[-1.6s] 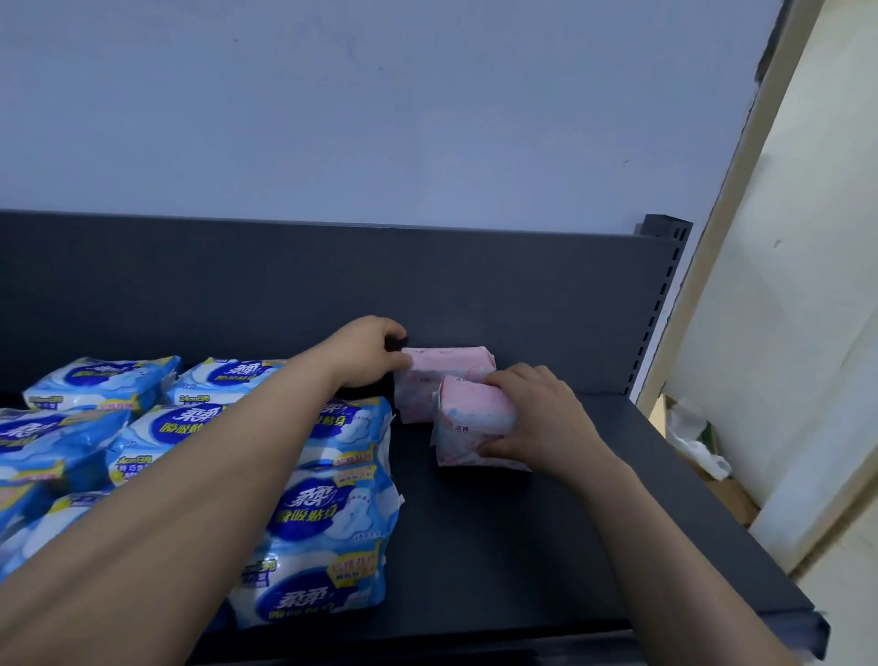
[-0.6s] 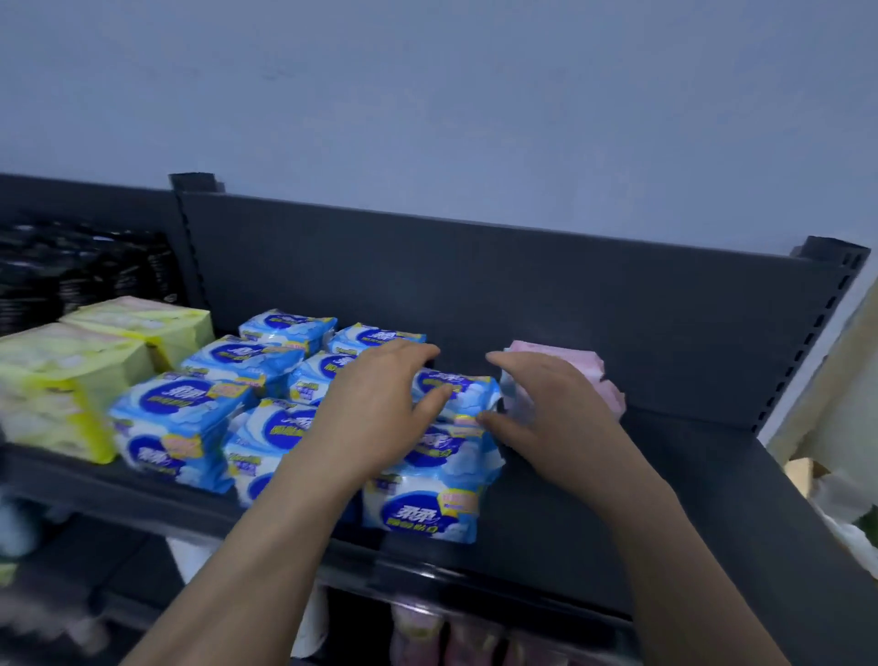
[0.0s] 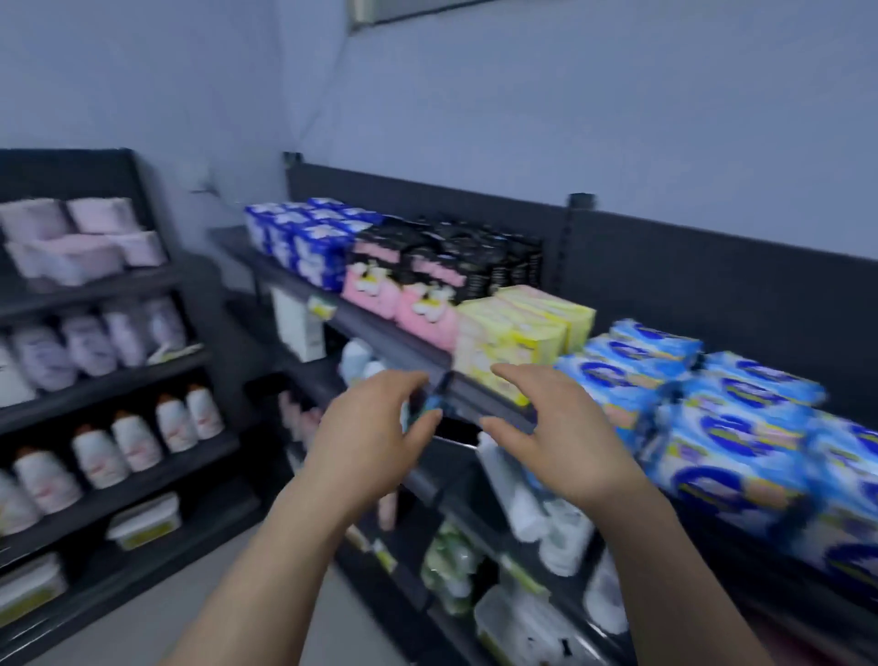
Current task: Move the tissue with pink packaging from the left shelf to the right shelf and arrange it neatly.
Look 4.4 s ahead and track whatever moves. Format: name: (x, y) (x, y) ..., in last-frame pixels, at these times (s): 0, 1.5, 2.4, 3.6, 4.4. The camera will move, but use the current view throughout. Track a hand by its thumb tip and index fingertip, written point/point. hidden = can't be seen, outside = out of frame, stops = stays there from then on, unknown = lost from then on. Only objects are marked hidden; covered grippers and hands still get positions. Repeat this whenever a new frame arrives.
pink tissue pack: (80, 258) (80, 258) (91, 257) (79, 234) (245, 257)
pink tissue pack: (103, 216) (103, 216) (103, 216) (144, 215) (314, 267)
left hand: (440, 406)/(430, 370) (59, 259)/(47, 251) (88, 261)/(76, 244) (82, 239)/(69, 225) (254, 271)/(256, 247)
right hand: (479, 414)/(487, 363) (118, 264)/(117, 242) (110, 223)/(113, 210) (143, 224)/(150, 197) (300, 285)/(321, 244)

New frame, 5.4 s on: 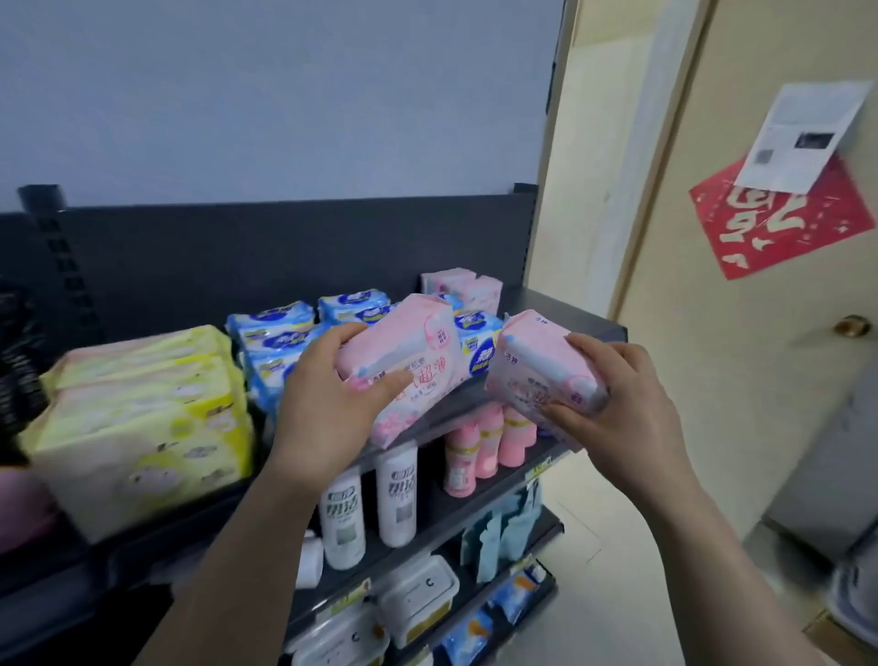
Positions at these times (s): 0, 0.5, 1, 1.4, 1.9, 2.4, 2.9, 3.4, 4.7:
pink tissue pack: (403, 363) (462, 269) (504, 271) (493, 304) (488, 313) (490, 296) stops
pink tissue pack: (543, 373) (564, 299) (578, 273) (573, 279) (567, 298) (521, 322) stops
left hand: (410, 372)/(372, 324) (468, 269)/(439, 239) (509, 264)/(502, 243) (498, 304)/(489, 289) (496, 304)/(473, 280) (489, 290)/(473, 282) (493, 303)/(470, 294) (340, 474)/(280, 468) unknown
right hand: (549, 408)/(568, 337) (566, 323)/(583, 272) (582, 290)/(591, 250) (578, 293)/(579, 257) (573, 311)/(564, 273) (532, 333)/(513, 301) (522, 318)/(507, 291) (398, 426)/(350, 391) unknown

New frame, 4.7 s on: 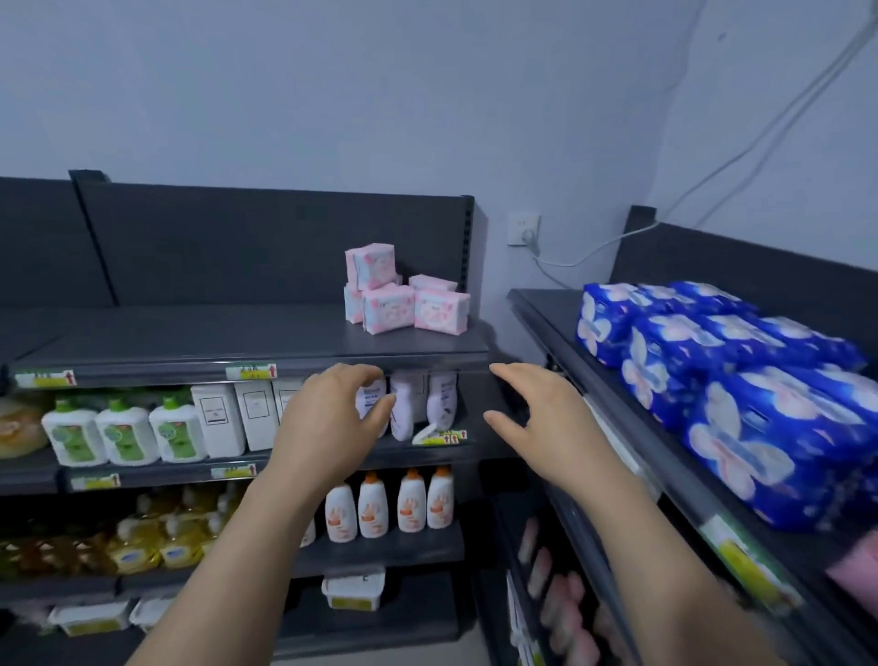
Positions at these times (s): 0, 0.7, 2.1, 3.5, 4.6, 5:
pink tissue pack: (388, 308) (392, 291) (383, 286) hidden hidden hidden
left hand: (390, 390)/(381, 365) (385, 302)/(381, 283) (388, 298)/(376, 278) unknown
right hand: (486, 411)/(491, 362) (438, 307)/(444, 285) (445, 323)/(466, 299) unknown

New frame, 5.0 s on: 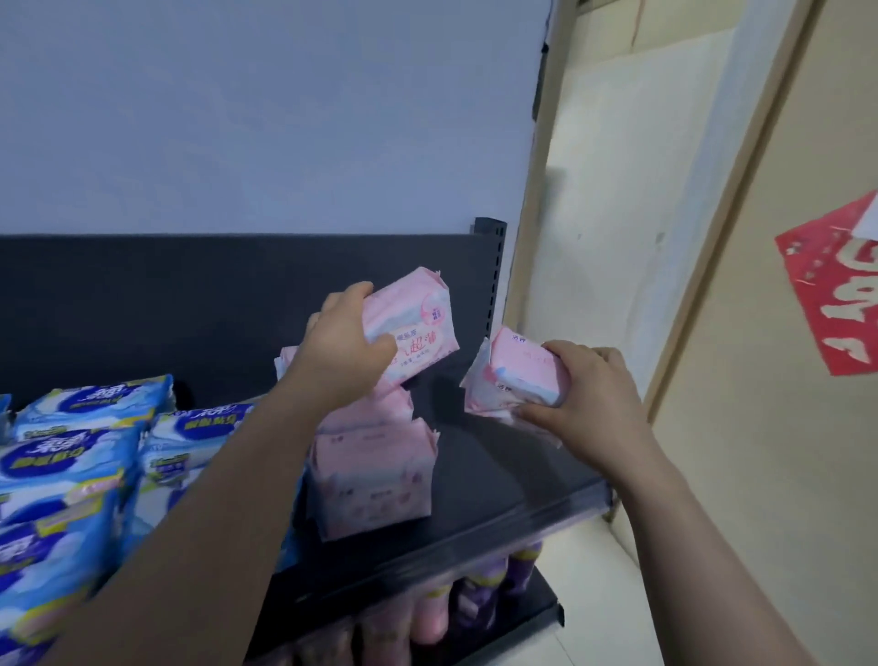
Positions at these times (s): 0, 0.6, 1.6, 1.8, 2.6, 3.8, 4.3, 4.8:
pink tissue pack: (407, 327) (422, 350) (408, 350) (414, 340) stops
pink tissue pack: (516, 383) (491, 375) (441, 384) (418, 386) (450, 359) stops
left hand: (382, 335)/(368, 285) (424, 351)/(420, 326) (391, 342)/(380, 324) (381, 339)/(371, 332) (313, 396)/(283, 362) unknown
right hand: (515, 406)/(535, 351) (504, 378)/(507, 346) (452, 386)/(446, 345) (435, 387)/(424, 351) (374, 398)/(364, 347) unknown

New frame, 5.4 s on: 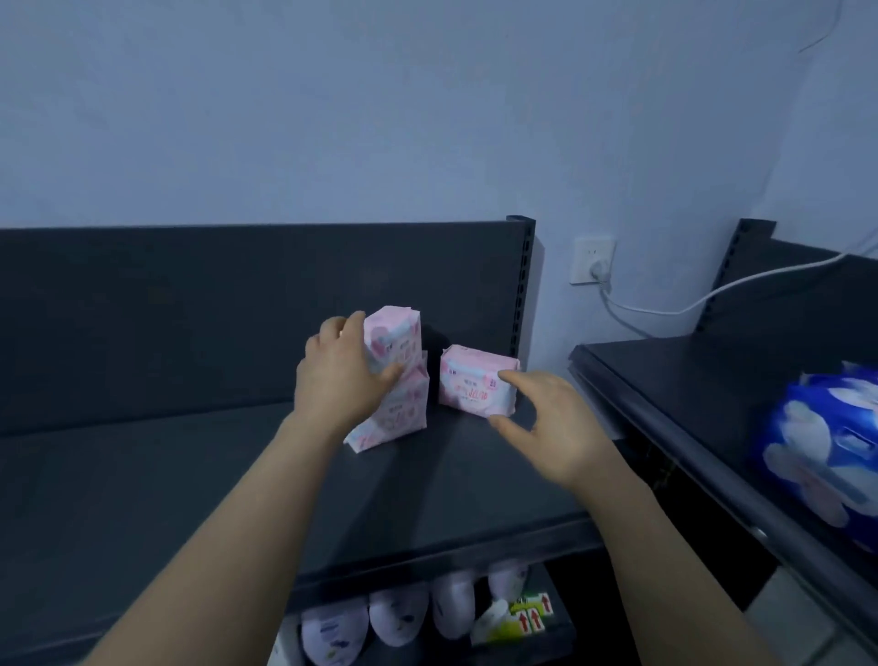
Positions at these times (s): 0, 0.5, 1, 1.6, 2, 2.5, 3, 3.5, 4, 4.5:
pink tissue pack: (390, 342) (388, 324) (389, 335) (616, 553) hidden hidden hidden hidden hidden hidden
pink tissue pack: (477, 382) (474, 379) (491, 383) outside hidden hidden hidden hidden hidden hidden
left hand: (400, 363)/(360, 314) (402, 333)/(362, 301) (404, 357)/(356, 309) (625, 585)/(590, 471) unknown
right hand: (493, 414)/(501, 372) (476, 375)/(484, 336) (494, 393)/(498, 348) outside unknown

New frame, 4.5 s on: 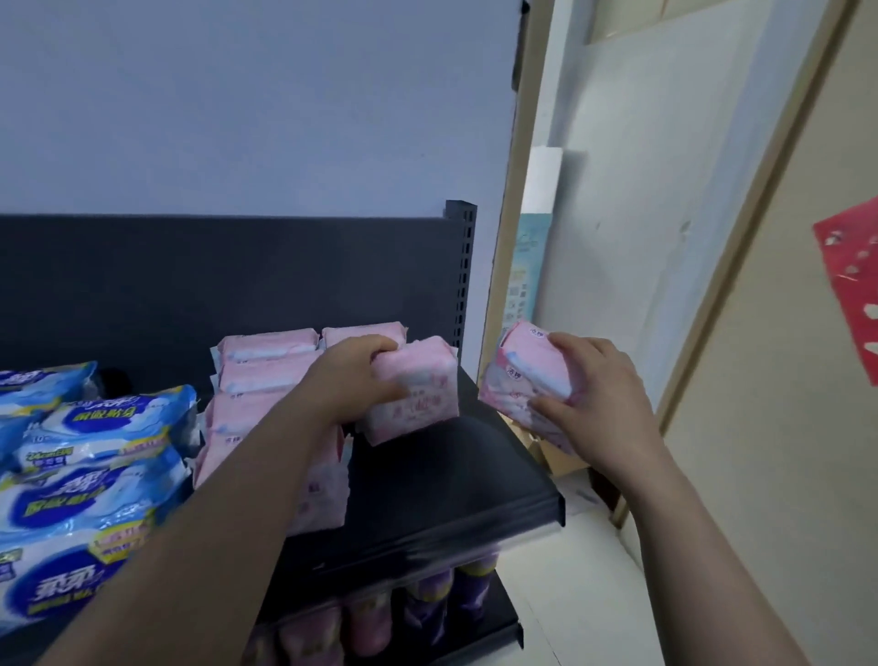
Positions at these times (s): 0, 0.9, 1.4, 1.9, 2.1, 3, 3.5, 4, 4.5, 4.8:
pink tissue pack: (528, 382) (509, 397) (444, 441) (424, 459) (424, 459) hidden hidden hidden hidden hidden
left hand: (407, 390)/(398, 347) (354, 383)/(341, 366) (329, 399)/(308, 378) (303, 429)/(280, 406) (189, 476)/(168, 452) unknown
right hand: (535, 400)/(550, 336) (487, 416)/(481, 353) (418, 452)/(402, 386) (373, 436)/(364, 370) (281, 469)/(276, 404) unknown

